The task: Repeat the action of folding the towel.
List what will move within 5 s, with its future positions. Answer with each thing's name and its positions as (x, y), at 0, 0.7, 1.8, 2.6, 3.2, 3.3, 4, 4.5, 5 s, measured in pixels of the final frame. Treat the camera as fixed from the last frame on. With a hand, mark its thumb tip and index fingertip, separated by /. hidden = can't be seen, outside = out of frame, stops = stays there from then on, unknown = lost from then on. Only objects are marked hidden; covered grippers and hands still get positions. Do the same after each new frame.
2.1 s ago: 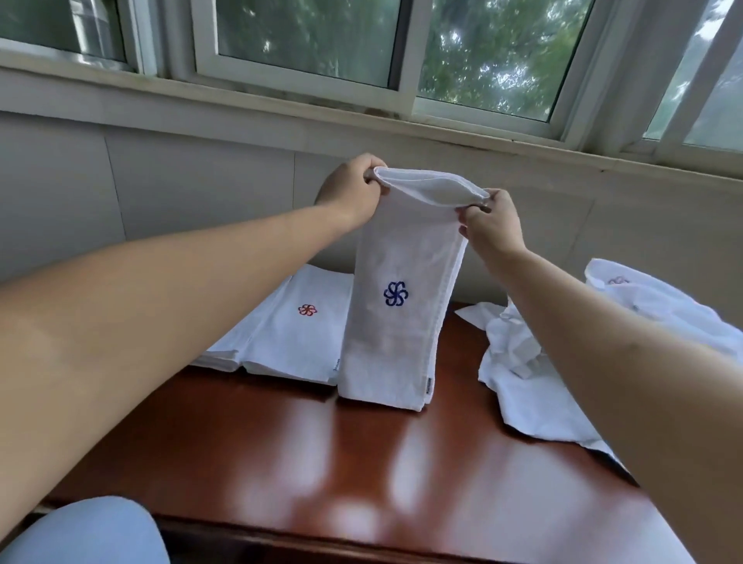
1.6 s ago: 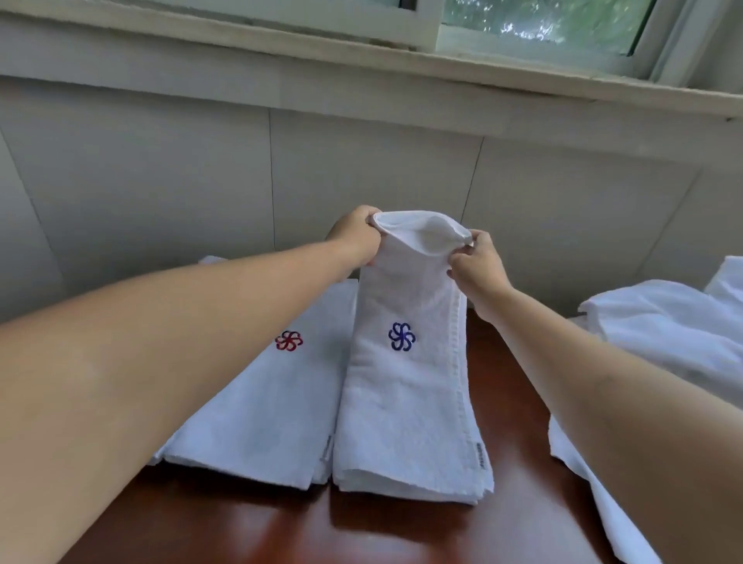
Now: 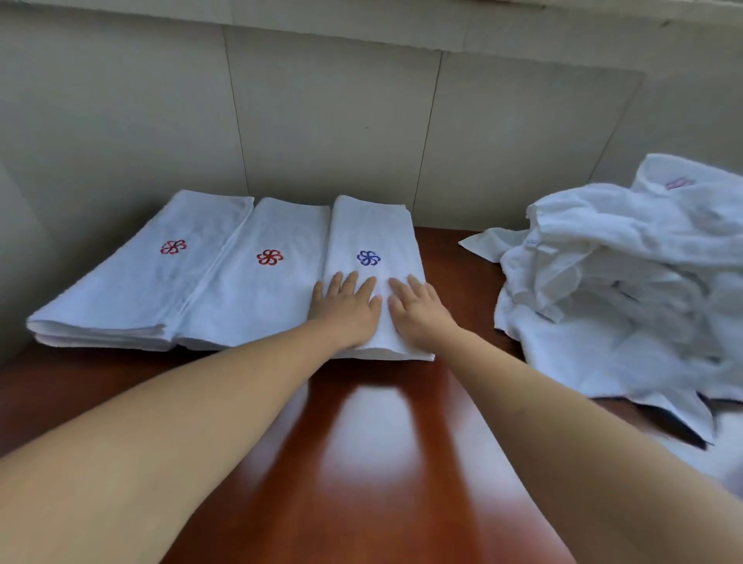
white towel with red flower: (644, 219) (644, 219) (649, 221) (618, 163) (382, 206) (377, 229) (376, 358) (417, 345) (349, 370)
left hand: (373, 295)/(369, 275) (551, 264)/(531, 235) (702, 214)/(713, 202) outside outside outside/(188, 3) (272, 267)/(280, 254) (264, 333)/(271, 325) (261, 316)/(249, 316)
right hand: (393, 301)/(392, 284) (574, 286)/(574, 234) outside/(742, 214) outside outside (521, 30)/(551, 30) (462, 303)/(463, 297) (576, 207)/(563, 218) (392, 263)/(372, 254)

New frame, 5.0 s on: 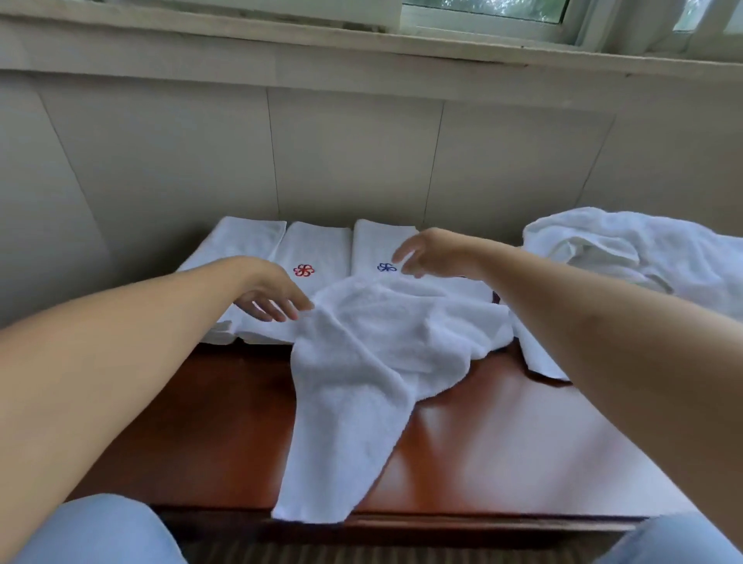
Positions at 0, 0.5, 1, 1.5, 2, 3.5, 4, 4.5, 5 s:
white towel with red flower: (377, 355) (380, 352) (391, 346) (468, 224) (444, 263) (467, 241) (468, 230) (443, 265) (406, 376)
left hand: (311, 311)/(299, 313) (320, 314)/(306, 310) (327, 292)/(320, 290) (301, 98)/(292, 74) (304, 165)/(300, 145) (264, 57)/(256, 17) (253, 67)/(231, 38) (242, 71)/(274, 58) (325, 385)/(326, 359)
right hand: (411, 269)/(394, 263) (479, 354)/(491, 349) (500, 291)/(505, 293) (658, 126)/(684, 119) (619, 139)/(629, 125) outside/(718, 60) outside (698, 97)/(661, 94) (486, 398)/(482, 372)

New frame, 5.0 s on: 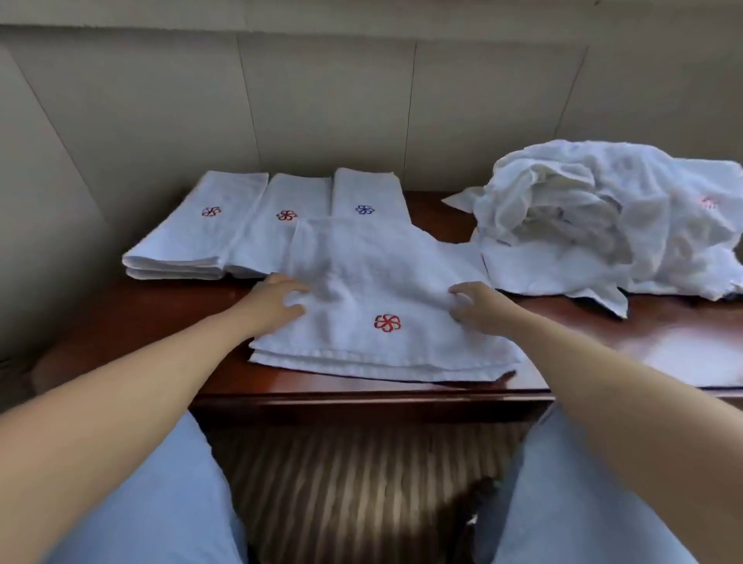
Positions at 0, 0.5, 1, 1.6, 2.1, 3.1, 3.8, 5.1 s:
white towel with red flower: (381, 300) (384, 299) (389, 299) (391, 295) (388, 303) (387, 282) (382, 175) (372, 311)
left hand: (306, 307)/(307, 287) (289, 328)/(275, 332) (291, 331)/(269, 328) (284, 323)/(283, 324) (282, 335)/(270, 338) (267, 296)/(265, 299) outside (258, 345)/(248, 338)
right hand: (451, 312)/(449, 293) (491, 322)/(506, 324) (504, 335)/(529, 347) (534, 336)/(539, 340) (522, 355)/(532, 356) (528, 314)/(531, 324) outside (497, 334)/(495, 325)

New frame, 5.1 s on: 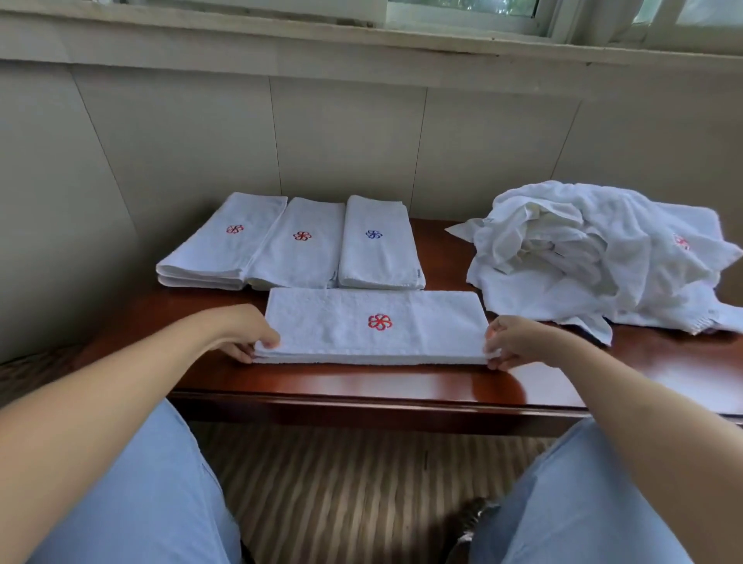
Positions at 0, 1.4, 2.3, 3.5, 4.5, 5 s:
white towel with red flower: (376, 326) (374, 344) (374, 344) (392, 333) (260, 172) (243, 166)
left hand: (272, 350)/(263, 344) (365, 334)/(360, 311) (418, 333)/(417, 318) (454, 277)/(451, 269) (214, 23)/outside (213, 60)/(211, 34)
right hand: (488, 353)/(487, 344) (377, 331)/(380, 310) (465, 339)/(461, 322) (482, 341)/(479, 341) (361, 42)/(367, 21) (327, 93)/(330, 67)

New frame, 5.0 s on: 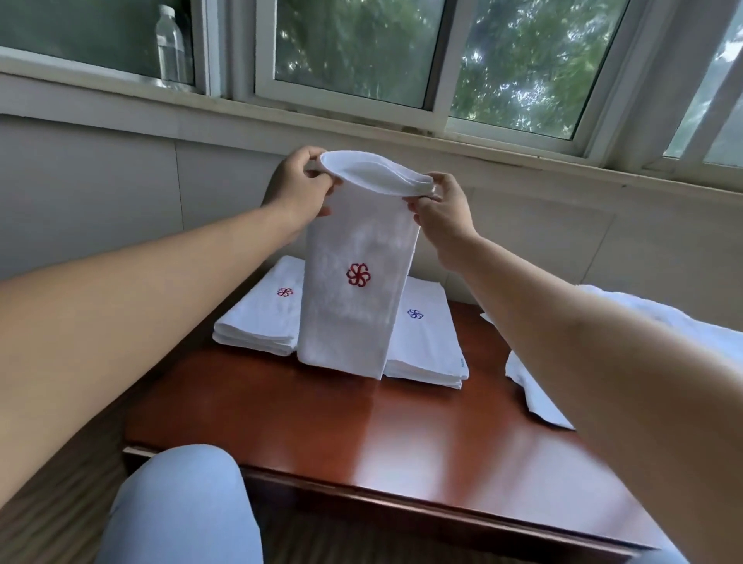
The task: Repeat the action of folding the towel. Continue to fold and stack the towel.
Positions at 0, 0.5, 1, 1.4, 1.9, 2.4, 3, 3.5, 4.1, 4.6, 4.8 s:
white towel with red flower: (359, 273) (352, 279) (345, 333) (345, 333) (344, 291) stops
white towel with red flower: (662, 316) (662, 316) (662, 316) (662, 316) (662, 316) (662, 316) (662, 316) (662, 316) (690, 335) (667, 335) (659, 337)
left hand: (330, 173)/(332, 154) (338, 200)/(340, 185) (345, 263)/(350, 253) (357, 281)/(357, 269) (351, 291)/(350, 282) (337, 334)/(340, 320) (444, 312)/(442, 279) (564, 346)/(564, 322) (591, 316)/(594, 315) (596, 317)/(600, 308) (598, 304)/(608, 284)
right hand: (414, 204)/(419, 184) (397, 224)/(393, 205) (382, 279)/(380, 269) (370, 288)/(369, 272) (360, 297)/(362, 290) (354, 343)/(360, 328) (469, 322)/(477, 294) (619, 360)/(622, 331) (647, 330)/(653, 330) (652, 321)/(635, 315) (649, 292)/(639, 288)

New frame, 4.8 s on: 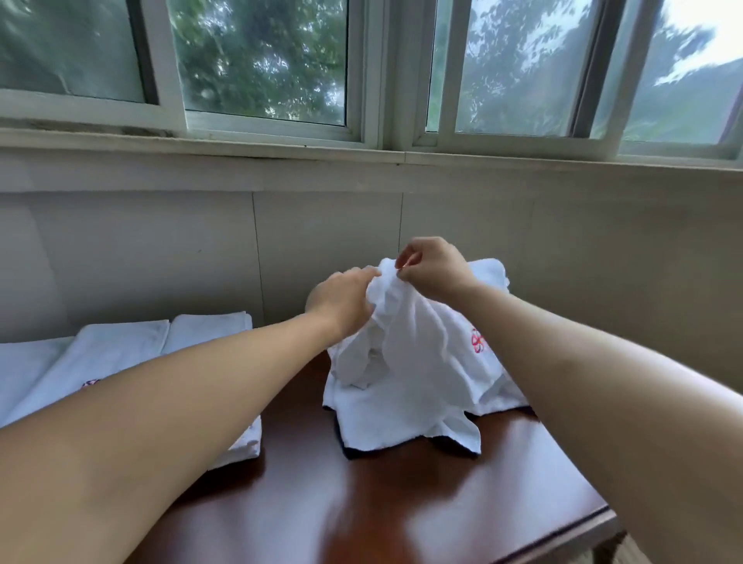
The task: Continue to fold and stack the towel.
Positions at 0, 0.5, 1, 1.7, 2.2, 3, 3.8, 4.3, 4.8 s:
white towel with red flower: (424, 326) (231, 367) (203, 489) (198, 441) (119, 413) (167, 518) (168, 486) (188, 490) (197, 484)
left hand: (372, 301)/(379, 273) (193, 250)/(207, 257) (128, 421)/(135, 421) (102, 388)/(130, 377) (50, 293)/(81, 268) (76, 474)/(82, 434) (63, 426)/(60, 440) (101, 495)/(125, 483) (154, 486)/(149, 474)
right hand: (410, 273)/(398, 273) (246, 226)/(231, 216) (239, 427)/(232, 419) (307, 328)/(299, 326) (318, 142)/(311, 141) (247, 428)/(244, 405) (299, 389)/(305, 395) (301, 408)/(300, 407) (298, 415)/(298, 406)

